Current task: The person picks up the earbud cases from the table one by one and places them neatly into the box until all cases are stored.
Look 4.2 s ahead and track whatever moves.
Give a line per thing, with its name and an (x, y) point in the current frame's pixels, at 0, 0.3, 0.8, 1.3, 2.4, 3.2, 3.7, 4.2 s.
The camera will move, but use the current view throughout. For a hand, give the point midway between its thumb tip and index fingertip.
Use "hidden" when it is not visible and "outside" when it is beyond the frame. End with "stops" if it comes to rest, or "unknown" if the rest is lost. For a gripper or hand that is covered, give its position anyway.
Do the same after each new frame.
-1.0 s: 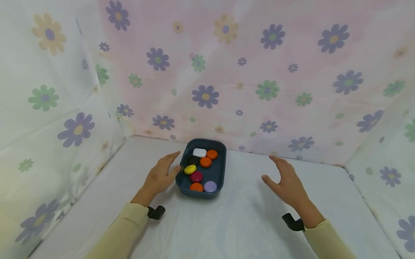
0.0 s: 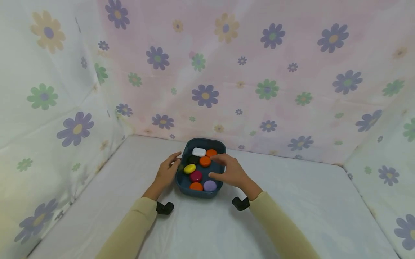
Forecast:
magenta round earbud case: (196, 176) (196, 176) (196, 176) (195, 176) (195, 176) (196, 176) (201, 175) (206, 173)
right hand: (206, 167) (197, 166) (191, 169) (191, 173) (191, 176) (191, 176) (194, 174) (200, 170)

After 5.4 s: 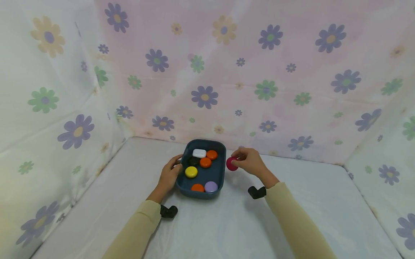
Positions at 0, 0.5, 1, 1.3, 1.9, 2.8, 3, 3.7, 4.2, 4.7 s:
magenta round earbud case: (231, 164) (241, 169) (244, 171) stops
right hand: (227, 160) (236, 164) (241, 167) (243, 167) (245, 167) (226, 165) (222, 165) (208, 170) (201, 182) (201, 186)

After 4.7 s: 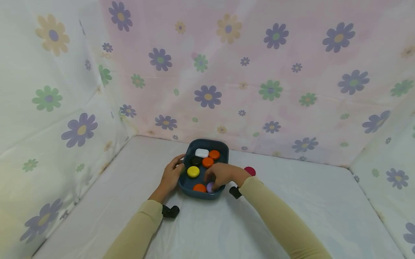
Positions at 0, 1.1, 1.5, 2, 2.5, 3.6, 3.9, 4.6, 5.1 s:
lavender round earbud case: (212, 187) (212, 188) (212, 188) (211, 186) (213, 182) (231, 170) (239, 168) (259, 168) (262, 171)
right hand: (203, 187) (206, 188) (206, 188) (205, 186) (207, 181) (226, 168) (234, 165) (253, 165) (256, 169)

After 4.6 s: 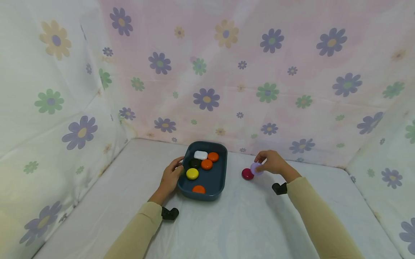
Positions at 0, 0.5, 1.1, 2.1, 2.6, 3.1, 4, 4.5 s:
right hand: (251, 166) (255, 170) (255, 173) (254, 172) (250, 166) (244, 164) (223, 163) (210, 168)

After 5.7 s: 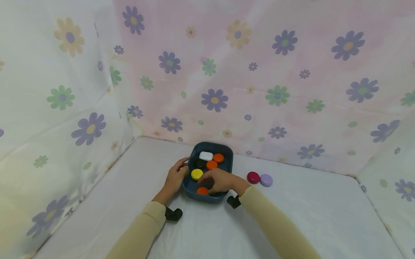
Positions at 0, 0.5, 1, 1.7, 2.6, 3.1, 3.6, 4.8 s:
orange round earbud case: (203, 192) (204, 192) (203, 192) (203, 191) (204, 188) (206, 184) (210, 182) (234, 173)
right hand: (198, 189) (198, 191) (199, 192) (198, 191) (198, 188) (201, 184) (205, 181) (229, 172)

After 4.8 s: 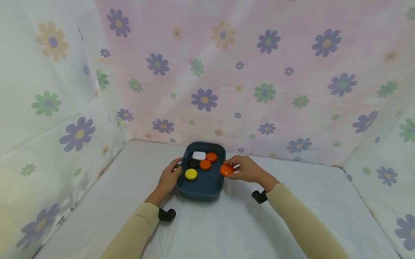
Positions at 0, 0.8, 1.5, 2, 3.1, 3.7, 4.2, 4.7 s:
orange round earbud case: (226, 170) (250, 170) (264, 170) (271, 174) stops
right hand: (221, 170) (245, 170) (258, 171) (265, 174) (262, 170) (248, 166) (235, 163) (223, 162)

